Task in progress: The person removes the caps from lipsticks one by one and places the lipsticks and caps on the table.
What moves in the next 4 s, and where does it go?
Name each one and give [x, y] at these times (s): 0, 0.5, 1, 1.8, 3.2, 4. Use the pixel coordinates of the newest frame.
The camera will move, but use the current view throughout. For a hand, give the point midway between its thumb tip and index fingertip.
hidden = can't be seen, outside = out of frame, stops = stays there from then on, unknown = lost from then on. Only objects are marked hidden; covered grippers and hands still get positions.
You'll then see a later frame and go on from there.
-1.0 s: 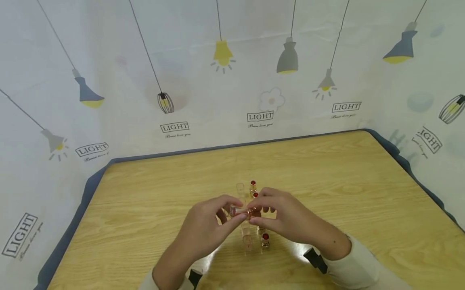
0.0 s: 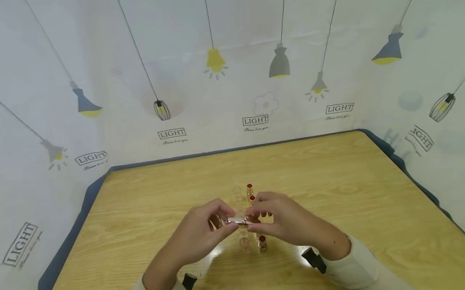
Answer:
red lipstick in gold and silver tube: [245, 220] [248, 209] [250, 204] [256, 189] [262, 173] [250, 182]
clear plastic lipstick cap: [230, 220] [205, 201] [211, 186] [232, 183] [236, 186] [236, 186]
left hand: [237, 217] [212, 193] [218, 184] [235, 185] [224, 196] [219, 216]
right hand: [246, 222] [251, 212] [252, 207] [258, 194] [261, 178] [252, 185]

